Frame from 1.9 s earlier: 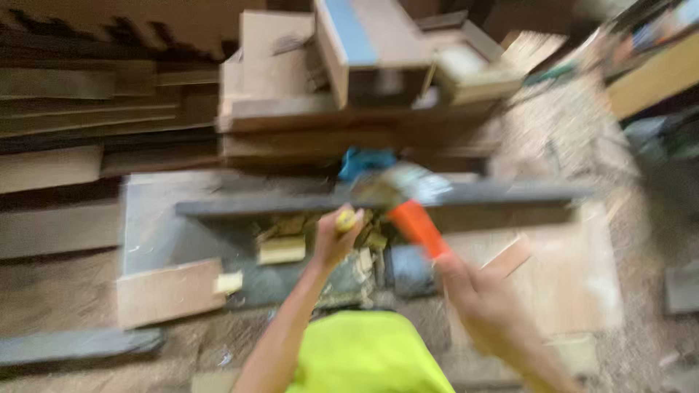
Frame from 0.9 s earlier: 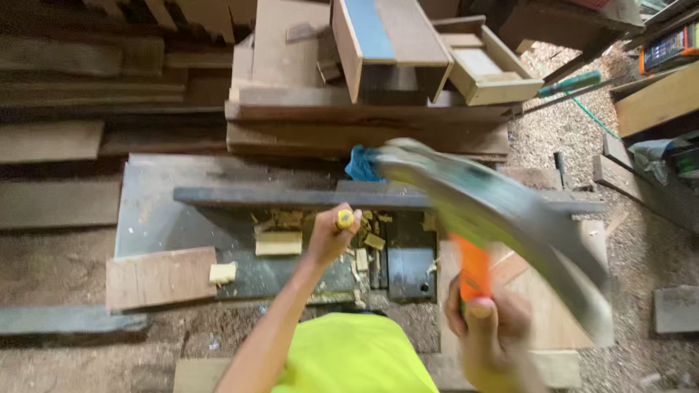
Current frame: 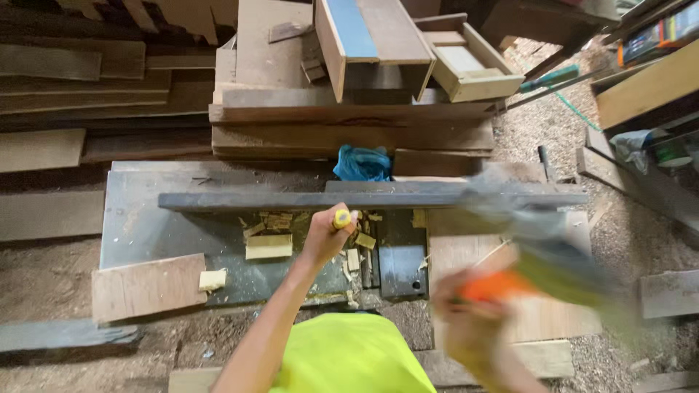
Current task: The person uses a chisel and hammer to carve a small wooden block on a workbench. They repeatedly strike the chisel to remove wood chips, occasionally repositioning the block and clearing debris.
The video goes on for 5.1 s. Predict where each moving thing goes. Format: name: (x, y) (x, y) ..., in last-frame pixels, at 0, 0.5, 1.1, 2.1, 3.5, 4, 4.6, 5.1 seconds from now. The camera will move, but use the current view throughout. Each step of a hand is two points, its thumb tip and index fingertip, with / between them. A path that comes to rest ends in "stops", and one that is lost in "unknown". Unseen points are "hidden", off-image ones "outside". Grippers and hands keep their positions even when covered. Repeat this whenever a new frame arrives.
orange-handled claw hammer: (502, 284) (404, 239) (445, 238) (417, 227) (509, 268) (578, 227) (500, 240) (547, 233)
yellow-handled chisel: (342, 219) (344, 219) (329, 215) (262, 229) (329, 215) (325, 208) stops
left hand: (356, 217)/(346, 226) (354, 215)/(341, 224) (352, 213)/(345, 223) (266, 214)/(263, 230) (343, 210)/(327, 222) stops
right hand: (465, 292)/(432, 291) (424, 263)/(426, 291) (462, 284)/(441, 295) (429, 260)/(432, 294) (421, 255)/(444, 292) (457, 225)/(467, 266) (410, 223)/(420, 245) (452, 225)/(461, 267)

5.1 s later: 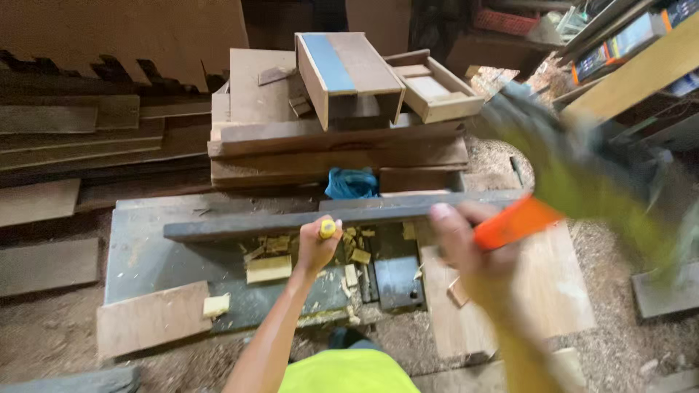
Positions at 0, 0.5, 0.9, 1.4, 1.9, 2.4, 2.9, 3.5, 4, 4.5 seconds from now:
orange-handled claw hammer: (522, 221) (526, 213) (416, 232) (392, 252) (393, 249) (484, 265) (543, 258) (493, 281) (530, 250) (605, 231)
yellow-handled chisel: (328, 228) (330, 237) (327, 236) (332, 235) (329, 232) (332, 236) (320, 237) (330, 242) (334, 240) (341, 237)
left hand: (340, 225)/(328, 239) (346, 227)/(335, 242) (342, 227)/(330, 242) (345, 234)/(340, 239) (343, 226)/(334, 241) (344, 229)/(333, 242) (335, 230)/(325, 244) (342, 238)/(332, 249) (346, 236)/(341, 247) (353, 233)/(344, 245)
right hand: (442, 224)/(455, 260) (461, 227)/(471, 260) (421, 261)/(419, 273) (395, 247)/(408, 273) (389, 261)/(389, 266) (419, 252)/(413, 266) (456, 237)/(455, 271) (427, 251)/(430, 273) (444, 237)/(446, 269) (510, 234)/(512, 276)

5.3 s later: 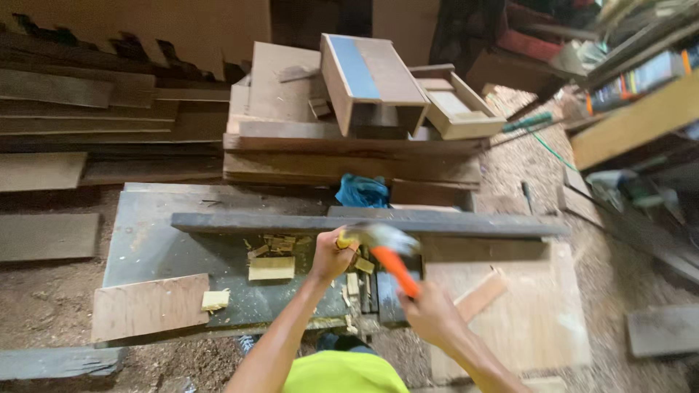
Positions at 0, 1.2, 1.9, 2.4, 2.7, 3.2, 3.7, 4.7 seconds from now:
orange-handled claw hammer: (393, 265) (408, 265) (416, 257) (396, 268) (471, 269) (440, 231) (439, 237) (416, 249)
yellow-handled chisel: (344, 240) (346, 234) (334, 230) (337, 231) (335, 237) (344, 230) stops
left hand: (356, 236)/(357, 232) (358, 233)/(348, 243) (350, 222)/(342, 234) (350, 227)/(347, 238) (349, 228)/(337, 242) (354, 229)/(342, 244) (355, 233)/(343, 244) (359, 231)/(354, 242)
right hand: (407, 265)/(410, 278) (406, 273)/(402, 259) (407, 280)/(411, 293) (410, 290)/(420, 301) (450, 286)/(461, 301) (439, 261)/(444, 282) (432, 261)/(448, 282) (409, 270)/(416, 280)

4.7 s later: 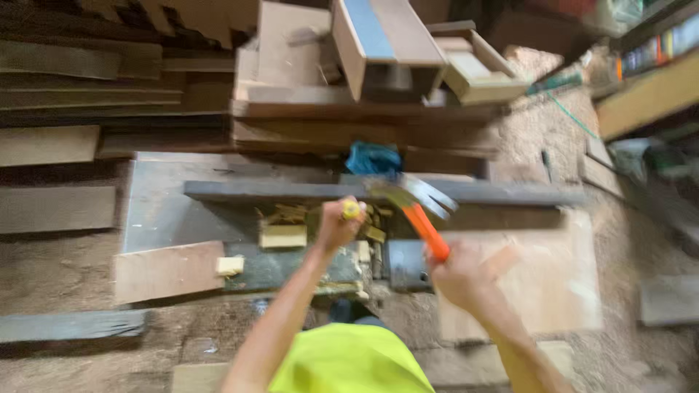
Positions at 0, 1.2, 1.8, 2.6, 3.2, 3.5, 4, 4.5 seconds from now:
orange-handled claw hammer: (424, 227) (458, 215) (498, 219) (415, 251) (425, 248) (622, 281) (618, 259) (549, 245)
left hand: (364, 209)/(359, 219) (360, 215)/(347, 228) (359, 226)/(353, 228) (364, 215)/(353, 226) (363, 215)/(354, 225) (366, 218)/(353, 228) (365, 213)/(355, 225) (368, 214)/(359, 223)
right hand: (416, 249)/(423, 259) (452, 248)/(454, 263) (474, 253)/(496, 285) (425, 252)/(426, 264) (417, 264)/(426, 278) (504, 255)/(511, 288) (513, 249)/(516, 282) (493, 248)/(497, 278)

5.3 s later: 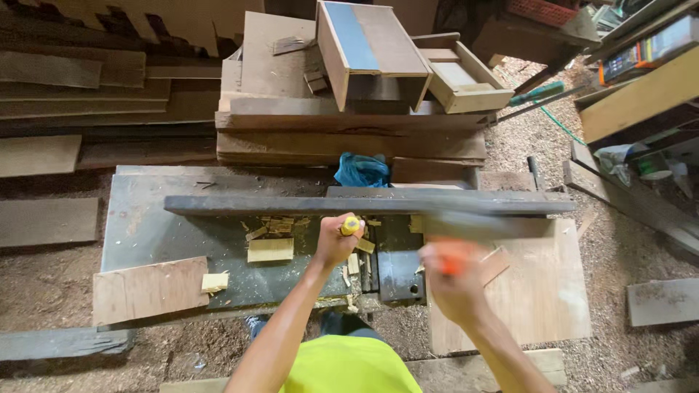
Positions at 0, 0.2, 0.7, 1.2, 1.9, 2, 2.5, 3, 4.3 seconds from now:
orange-handled claw hammer: (450, 251) (485, 210) (446, 238) (416, 237) (481, 222) (610, 237) (525, 200) (459, 205) (611, 230)
right hand: (423, 259)/(425, 274) (455, 235)/(458, 257) (429, 250)/(420, 246) (426, 248)/(421, 259) (457, 233)/(464, 246) (506, 224)/(520, 261) (487, 227)/(501, 257) (460, 219)/(472, 241) (488, 224)/(496, 258)

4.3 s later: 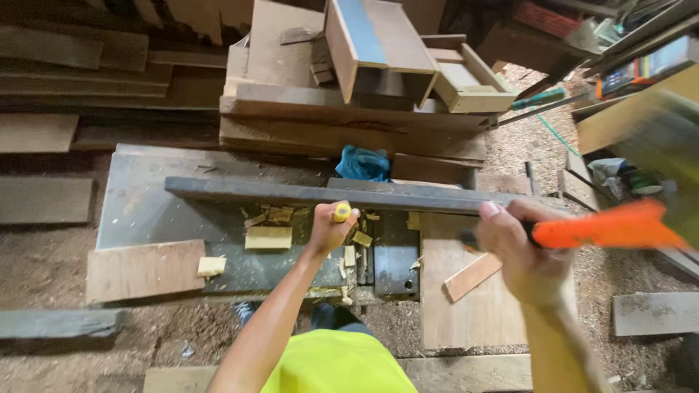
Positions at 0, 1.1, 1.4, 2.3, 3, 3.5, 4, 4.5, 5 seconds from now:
orange-handled claw hammer: (606, 229) (634, 251) (423, 238) (536, 274) (429, 232) (417, 237) (411, 242) (457, 237) (396, 247)
yellow-handled chisel: (342, 213) (342, 215) (351, 218) (350, 215) (346, 211) (346, 211) (357, 215) (348, 203) (301, 207)
left hand: (358, 211)/(347, 222) (357, 214)/(353, 223) (362, 215)/(357, 224) (366, 214)/(351, 223) (367, 213)/(360, 221) (366, 213)/(356, 222) (372, 217)/(357, 226) (372, 211)/(352, 218) (323, 196)/(312, 219)
right hand: (489, 220)/(495, 253) (501, 231)/(499, 262) (420, 243)/(429, 264) (460, 236)/(452, 250) (442, 249)/(444, 261) (416, 250)/(428, 265) (415, 262)/(426, 273) (453, 258)/(460, 277) (396, 277)/(400, 278)

